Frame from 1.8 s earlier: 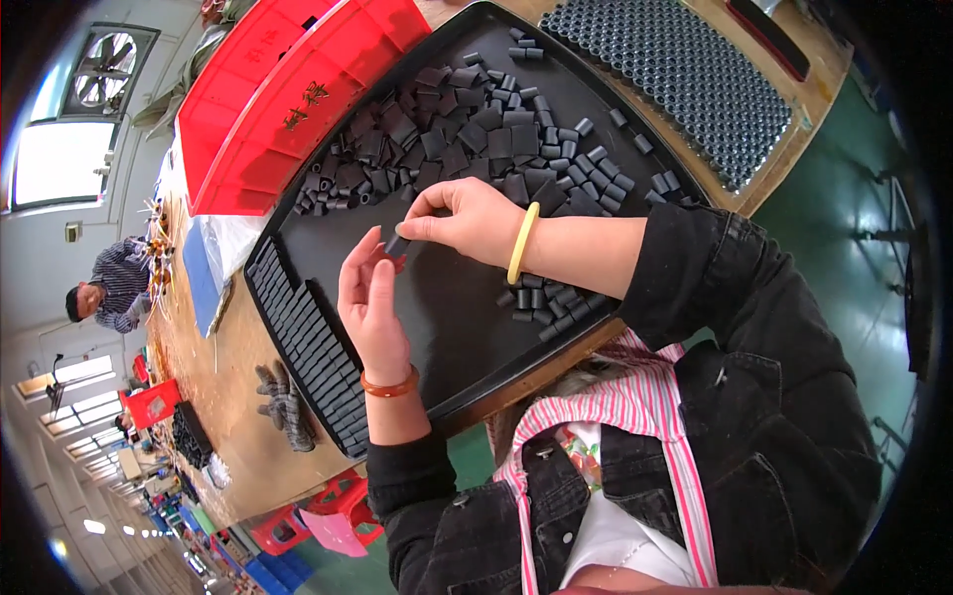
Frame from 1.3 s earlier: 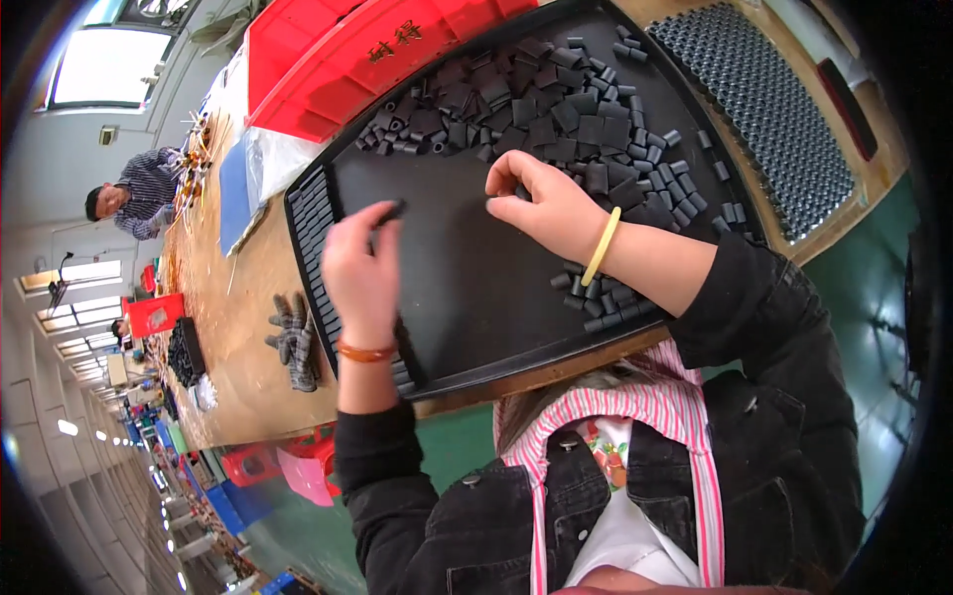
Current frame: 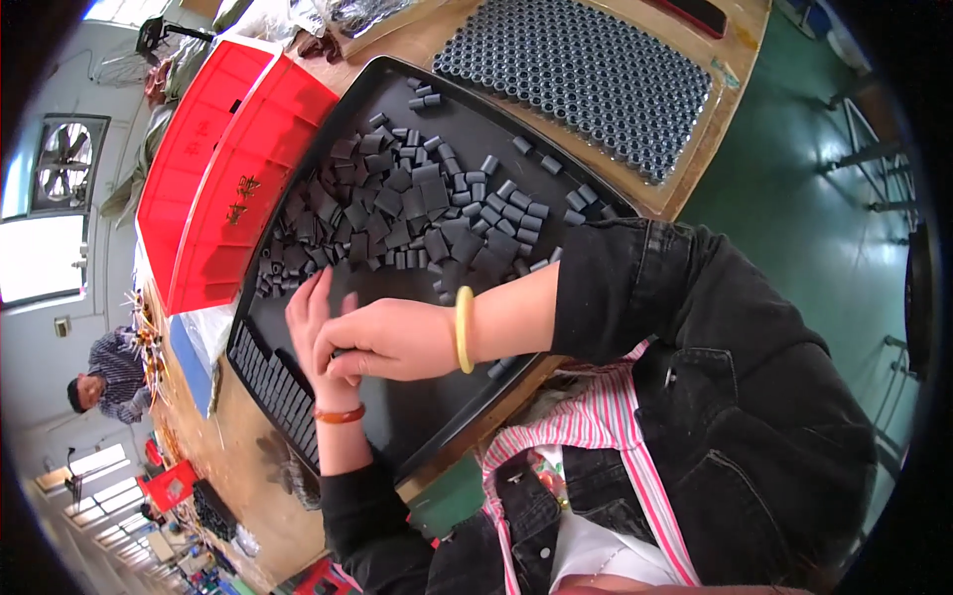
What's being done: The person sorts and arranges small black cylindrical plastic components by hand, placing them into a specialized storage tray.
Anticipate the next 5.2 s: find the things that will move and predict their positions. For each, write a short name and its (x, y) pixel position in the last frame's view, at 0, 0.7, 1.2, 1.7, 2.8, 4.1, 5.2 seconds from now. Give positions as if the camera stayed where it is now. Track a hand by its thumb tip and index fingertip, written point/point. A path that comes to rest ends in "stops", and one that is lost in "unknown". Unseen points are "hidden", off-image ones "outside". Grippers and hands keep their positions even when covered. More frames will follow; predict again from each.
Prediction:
left hand: (353, 303)/(328, 271) (407, 211)/(398, 195) (526, 288)/(529, 240) (408, 264)/(408, 242) (359, 212)/(349, 200) (312, 251)/(300, 239) (298, 221)/(276, 214)
right hand: (338, 372)/(331, 363) (342, 406)/(337, 389) (366, 455)/(365, 428) (362, 452)/(365, 426) (349, 435)/(348, 416) (354, 415)/(358, 398) (352, 405)/(350, 388)

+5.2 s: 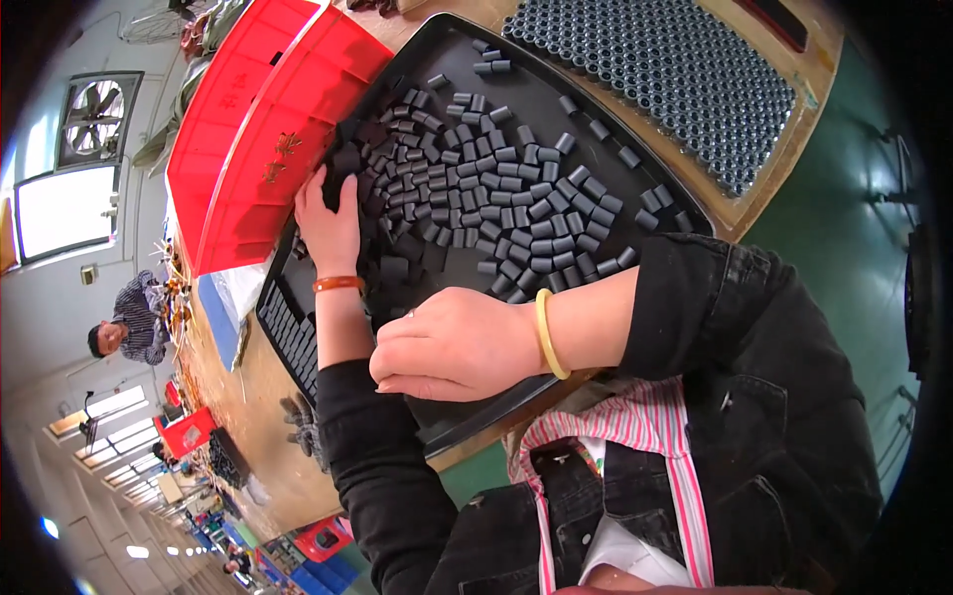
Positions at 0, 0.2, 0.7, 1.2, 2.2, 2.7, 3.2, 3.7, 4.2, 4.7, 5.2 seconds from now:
black plastic sleeve: hidden hidden hidden hidden hidden (390, 291) (390, 308) (397, 306) (396, 309) (384, 315) hidden
handful of black plastic cylinders: hidden hidden hidden (402, 233) (426, 271) (410, 255) (433, 274) hidden hidden hidden hidden
left hand: (343, 180)/(319, 170) (361, 216)/(359, 211) (388, 301)/(342, 290) (391, 273)/(354, 257) (397, 310)/(379, 299) (401, 298)/(395, 293) (409, 311)/(386, 287) (410, 311)/(393, 301) (409, 309)/(392, 297) (390, 323)/(375, 308) (303, 313)/(301, 303)
right hand: (393, 392)/(392, 375) (397, 397)/(395, 382) (399, 364)/(394, 354) (398, 224)/(387, 228) (402, 246)/(404, 273) (393, 245)/(398, 253) (408, 294)/(419, 283) (401, 300)/(398, 285) (405, 306)/(408, 288) (410, 297)/(409, 287) (400, 284)/(398, 285)

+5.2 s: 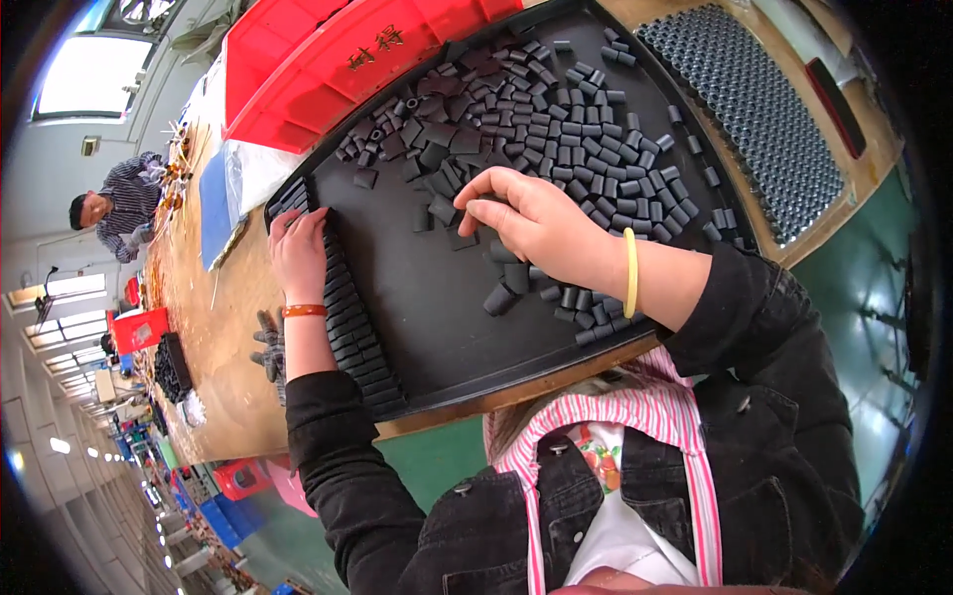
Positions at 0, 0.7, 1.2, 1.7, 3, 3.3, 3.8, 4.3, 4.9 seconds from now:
black plastic sleeve: (499, 300) (499, 300) (453, 240) (462, 238) (301, 221) hidden hidden hidden hidden
handful of black plastic cylinders: hidden (486, 198) hidden hidden hidden (522, 228) (528, 214) (525, 219) (525, 205)
black plastic sleeve: hidden hidden hidden hidden hidden hidden hidden (390, 211) (508, 231)
left hand: (319, 223)/(320, 212) (492, 309)/(475, 290) (455, 261)/(442, 235) (453, 253)/(448, 235) (308, 215)/(306, 205) (307, 231)/(313, 206) (323, 233)/(323, 196) (387, 220)/(380, 205) (510, 246)/(504, 217)
right hand: (476, 207)/(467, 211) (480, 173)/(466, 201) (472, 197)/(473, 201) (466, 232)/(465, 221) (466, 207)/(474, 221) (478, 198)/(474, 214) (516, 188)/(488, 186) (514, 196)/(484, 187) (511, 162)/(486, 166)

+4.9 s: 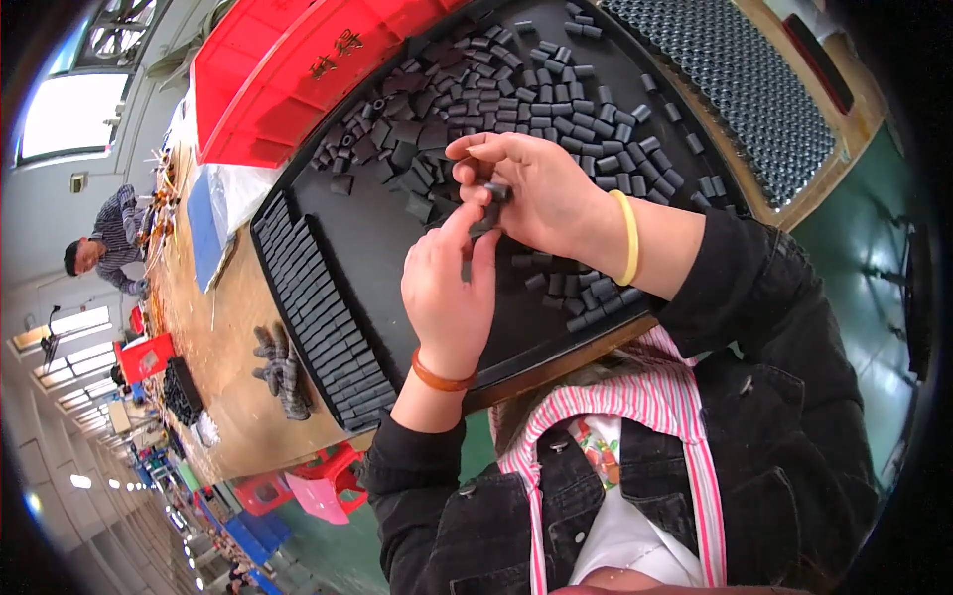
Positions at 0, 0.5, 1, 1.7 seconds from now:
black plastic sleeve: (484, 222) (480, 222) (473, 208) (463, 189)
left hand: (488, 237)/(477, 208) (475, 238)/(469, 215) (454, 228)/(442, 214) (459, 227)/(434, 201)
right hand: (477, 150)/(453, 157) (472, 194)/(436, 173) (454, 203)/(456, 210) (486, 184)/(490, 188)

